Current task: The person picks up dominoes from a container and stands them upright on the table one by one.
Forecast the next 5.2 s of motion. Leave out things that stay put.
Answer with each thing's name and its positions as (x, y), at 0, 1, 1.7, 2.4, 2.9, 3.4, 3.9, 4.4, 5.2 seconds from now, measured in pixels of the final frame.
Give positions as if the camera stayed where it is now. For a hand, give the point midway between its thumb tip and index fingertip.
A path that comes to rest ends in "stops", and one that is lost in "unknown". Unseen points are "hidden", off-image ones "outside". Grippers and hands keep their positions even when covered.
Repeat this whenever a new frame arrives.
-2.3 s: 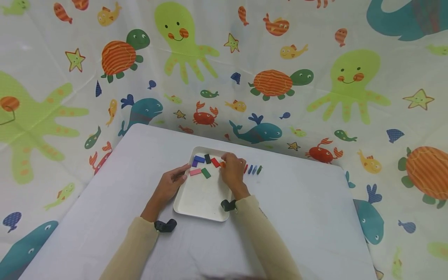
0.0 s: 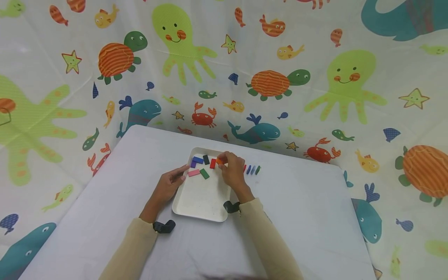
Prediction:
orange domino: (220, 162) (228, 158) (235, 157) (246, 155) (254, 155) (262, 156) (267, 157) (267, 161) (264, 167)
right hand: (213, 161) (223, 157) (231, 155) (242, 154) (251, 155) (258, 155) (263, 158) (264, 161) (261, 166)

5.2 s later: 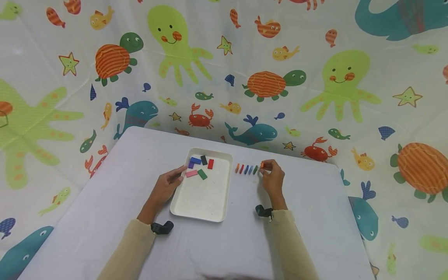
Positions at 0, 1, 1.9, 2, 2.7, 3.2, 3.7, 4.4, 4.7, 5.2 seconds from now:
right hand: (259, 166) (259, 169) (255, 157) (254, 157) (242, 153) (232, 153) (221, 154) (208, 158) (203, 159) (199, 162)

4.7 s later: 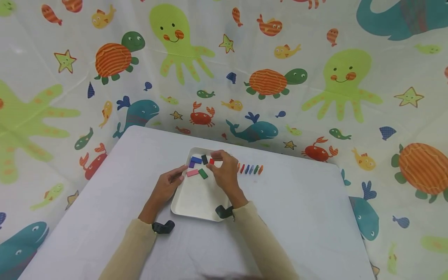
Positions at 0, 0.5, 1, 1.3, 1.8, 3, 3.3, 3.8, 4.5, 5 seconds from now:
green domino: (203, 173) (203, 173) (203, 173) (202, 173) (202, 171) (204, 167) (207, 164) (210, 161) (218, 159) (226, 156)
right hand: (204, 158) (200, 161) (197, 164) (197, 167) (196, 171) (198, 166) (200, 164) (204, 160) (213, 157) (222, 156)

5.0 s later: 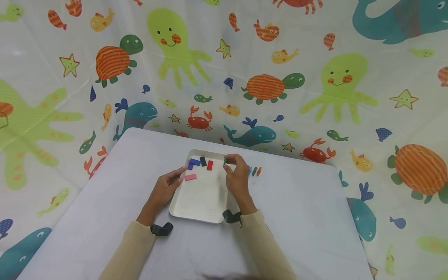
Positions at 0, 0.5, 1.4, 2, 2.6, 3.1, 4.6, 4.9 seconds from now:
green domino: (225, 160) (233, 161) (236, 166) (235, 172) (234, 176) (234, 177) hidden hidden
right hand: (221, 160) (228, 160) (232, 166) (231, 172) (230, 176) (231, 178) (230, 172) (229, 167)

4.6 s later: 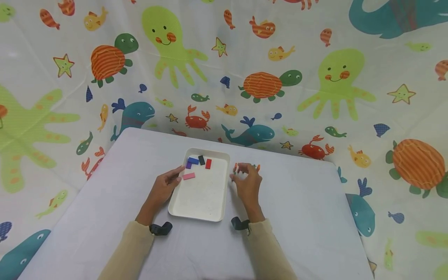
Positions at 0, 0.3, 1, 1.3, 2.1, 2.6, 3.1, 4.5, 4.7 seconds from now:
right hand: (231, 169) (230, 165) (221, 159) (217, 158) (205, 159) (198, 162) (193, 167) (184, 179) (183, 179)

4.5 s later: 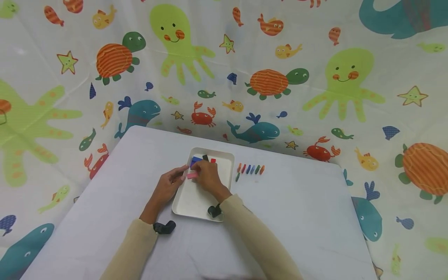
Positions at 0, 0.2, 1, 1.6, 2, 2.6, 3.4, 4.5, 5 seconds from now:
pink domino: (193, 176) (192, 176) (198, 172) (205, 158) (210, 149) (222, 143) (237, 155) (249, 179) (248, 181)
right hand: (187, 173) (187, 174) (192, 171) (201, 158) (205, 150) (217, 143) (232, 156) (244, 179) (244, 184)

